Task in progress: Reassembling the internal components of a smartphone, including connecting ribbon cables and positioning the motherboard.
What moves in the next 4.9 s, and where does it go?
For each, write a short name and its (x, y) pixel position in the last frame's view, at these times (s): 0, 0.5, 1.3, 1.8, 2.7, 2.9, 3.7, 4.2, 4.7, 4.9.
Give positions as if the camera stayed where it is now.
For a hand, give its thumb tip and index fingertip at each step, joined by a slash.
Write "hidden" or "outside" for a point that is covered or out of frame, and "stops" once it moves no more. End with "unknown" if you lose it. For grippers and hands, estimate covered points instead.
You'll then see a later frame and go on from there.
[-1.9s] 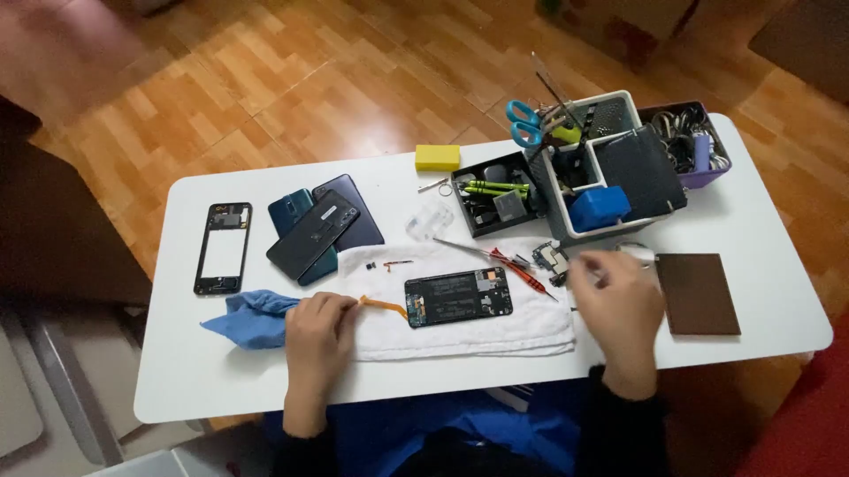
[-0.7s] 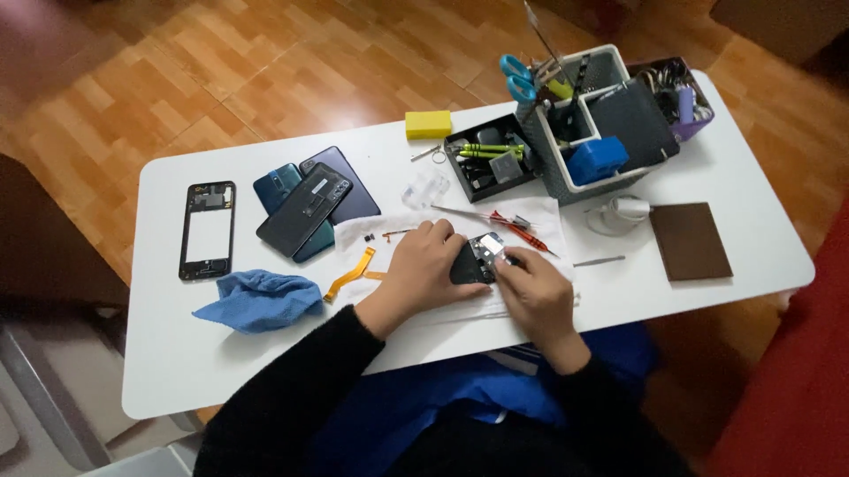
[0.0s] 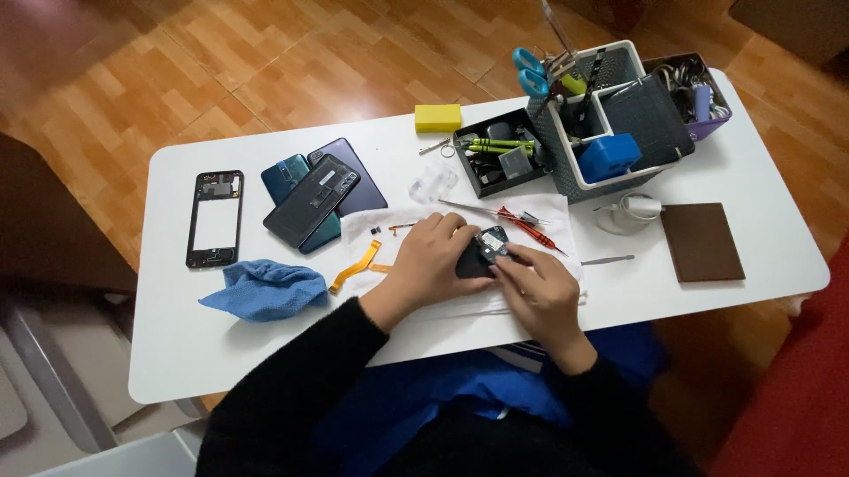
left hand: (489, 283)/(476, 231) (492, 265)/(489, 244) (488, 288)/(491, 220) (489, 287)/(490, 228) (487, 283)/(487, 244) (487, 284)/(488, 251) (488, 283)/(489, 248) (488, 282)/(489, 248) (492, 281)/(491, 250) (493, 280)/(492, 256)
right hand: (499, 266)/(499, 259) (512, 261)/(515, 245) (513, 239)/(512, 235) (511, 238)/(509, 234) (496, 248)/(505, 227) (501, 250)/(505, 232) (498, 259)/(500, 241) (503, 250)/(509, 242) (506, 249)/(508, 249) (503, 250)/(507, 249)

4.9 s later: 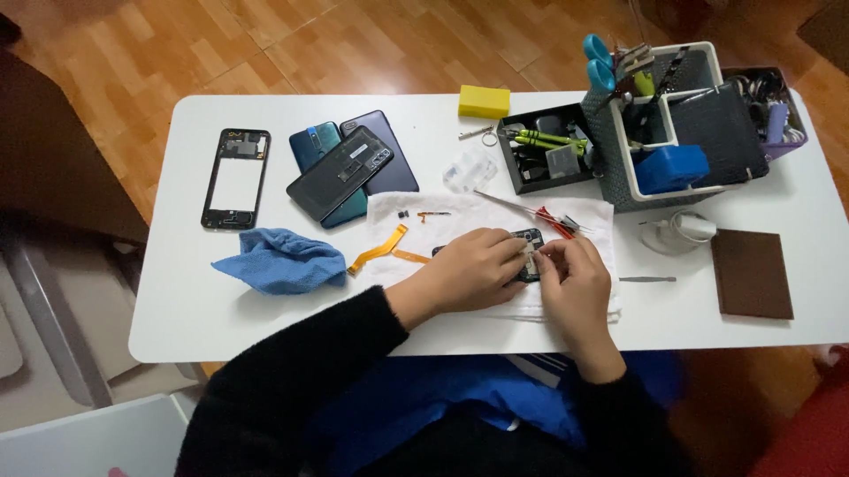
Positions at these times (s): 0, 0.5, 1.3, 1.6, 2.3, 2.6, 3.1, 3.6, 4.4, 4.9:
thin black and orange flex cable: (432, 213) (432, 213) (432, 213) (432, 213) (432, 213) (432, 213) (442, 215) (462, 194) (496, 225) (516, 245)
left hand: (524, 283)/(526, 258) (522, 270)/(500, 278) (536, 312)/(492, 299) (531, 307)/(492, 297) (444, 192)/(426, 216) (428, 162)/(409, 180) (426, 215)/(434, 209) (448, 196)/(452, 193) (496, 226)/(508, 211) (504, 252)/(514, 241)
right hand: (539, 254)/(544, 253) (557, 247)/(558, 246) (550, 253)/(576, 297) (552, 256)/(575, 296) (554, 253)/(578, 292) (541, 183)/(565, 231) (497, 169)/(533, 208) (515, 200)/(513, 191) (509, 294)/(498, 227) (528, 232)/(530, 176)

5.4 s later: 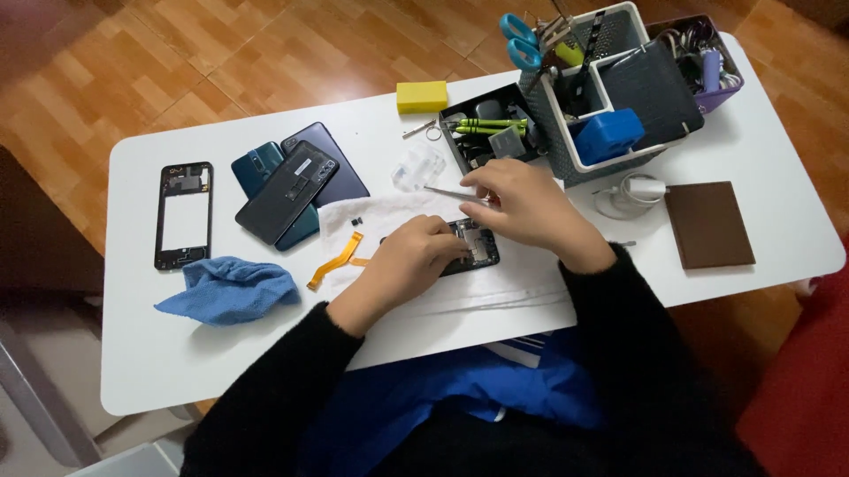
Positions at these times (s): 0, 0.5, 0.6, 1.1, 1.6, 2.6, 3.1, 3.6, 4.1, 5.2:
left hand: (457, 250)/(464, 246) (461, 262)/(467, 259) (462, 266)/(466, 257) (451, 263)/(458, 256) (455, 260)/(459, 256) (457, 257)/(461, 256) (458, 247)/(451, 249) (457, 248)/(452, 249) (458, 244)/(445, 252) (453, 246)/(442, 252)
right hand: (464, 203)/(462, 181) (465, 205)/(461, 187) (464, 206)/(460, 189) (466, 210)/(460, 191) (489, 231)/(478, 220) (484, 273)/(477, 256) (472, 266)/(474, 261) (490, 253)/(478, 245) (482, 265)/(475, 257) (472, 268)/(480, 265)

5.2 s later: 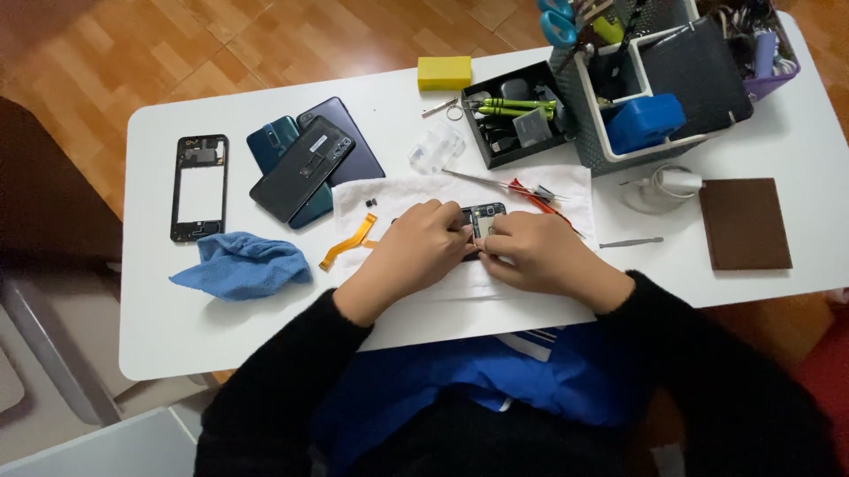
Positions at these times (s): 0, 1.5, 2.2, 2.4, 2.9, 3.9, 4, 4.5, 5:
tiny black camera module: (371, 201) hidden hidden hidden (479, 215) (504, 222) stops
left hand: (468, 233)/(456, 238) (359, 211)/(370, 205) (442, 202)/(461, 195) (464, 216)/(474, 211) (480, 230)/(479, 216) (486, 262)/(493, 241) stops
right hand: (486, 256)/(495, 254) (504, 213)/(497, 212) (484, 223)/(477, 211) (473, 228)/(469, 208) (485, 222)/(477, 211) (512, 227)/(509, 221) stops

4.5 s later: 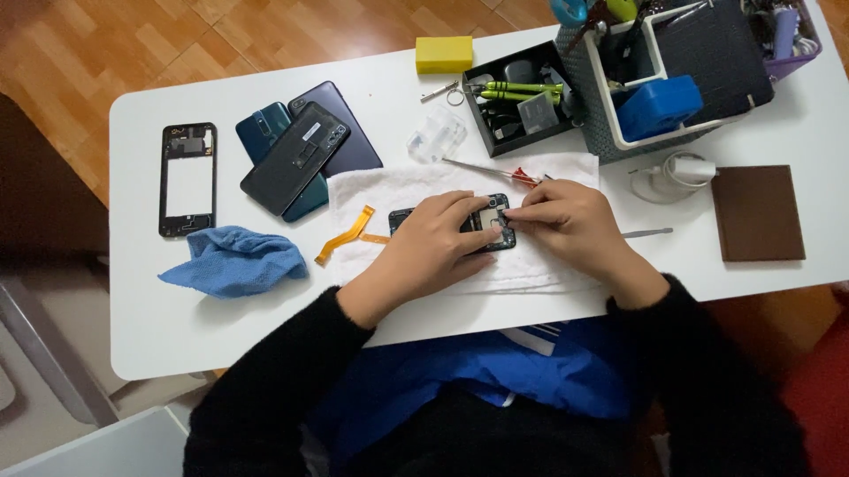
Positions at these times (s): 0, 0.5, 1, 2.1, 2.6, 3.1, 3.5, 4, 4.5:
wide orange ribbon cable: (346, 236) (346, 236) (346, 236) (346, 236) (356, 235) (367, 235) (378, 235) (421, 240) (434, 204)
left hand: (489, 256)/(500, 234) (489, 258)/(497, 234) (487, 257)/(497, 235) (480, 251)/(491, 231) (378, 192)/(379, 187) (360, 203)/(357, 206) (407, 187)/(412, 181) (451, 208)/(444, 193) (444, 212)/(442, 190)
right hand: (513, 218)/(508, 211) (515, 221)/(511, 210) (502, 231)/(507, 228) (498, 228)/(501, 223) (480, 199)/(503, 220) (483, 190)/(500, 212) (478, 183)/(479, 192) (462, 206)/(457, 203) (472, 195)/(468, 179)

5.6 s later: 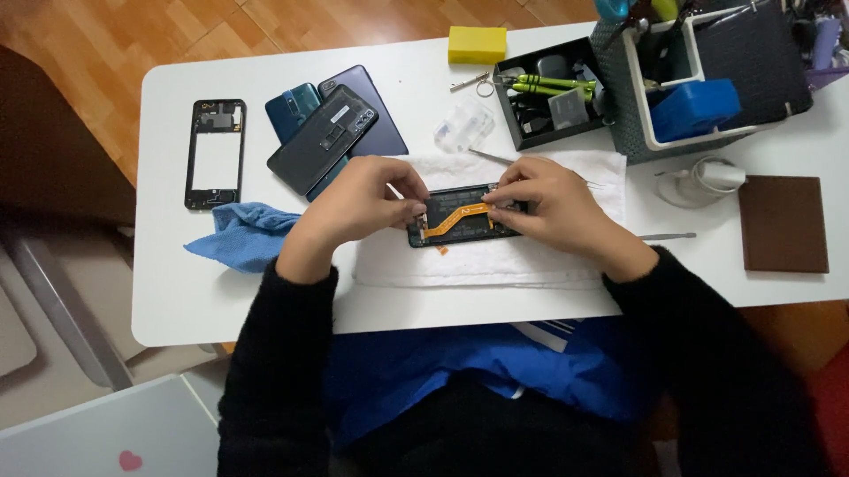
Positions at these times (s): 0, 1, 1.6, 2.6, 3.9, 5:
wide orange ribbon cable: (455, 216) (458, 220) (461, 220) (469, 217) (468, 216) (479, 219)
left hand: (420, 213)/(426, 202) (422, 237)/(413, 220) (427, 237)/(417, 224) (434, 231)/(417, 217) (467, 219)/(466, 204) (480, 217)/(472, 209)
right hand: (490, 213)/(489, 199) (492, 216)/(490, 204) (496, 216)/(492, 203) (527, 196)/(517, 186) (521, 216)/(508, 209) (521, 214)/(509, 206)

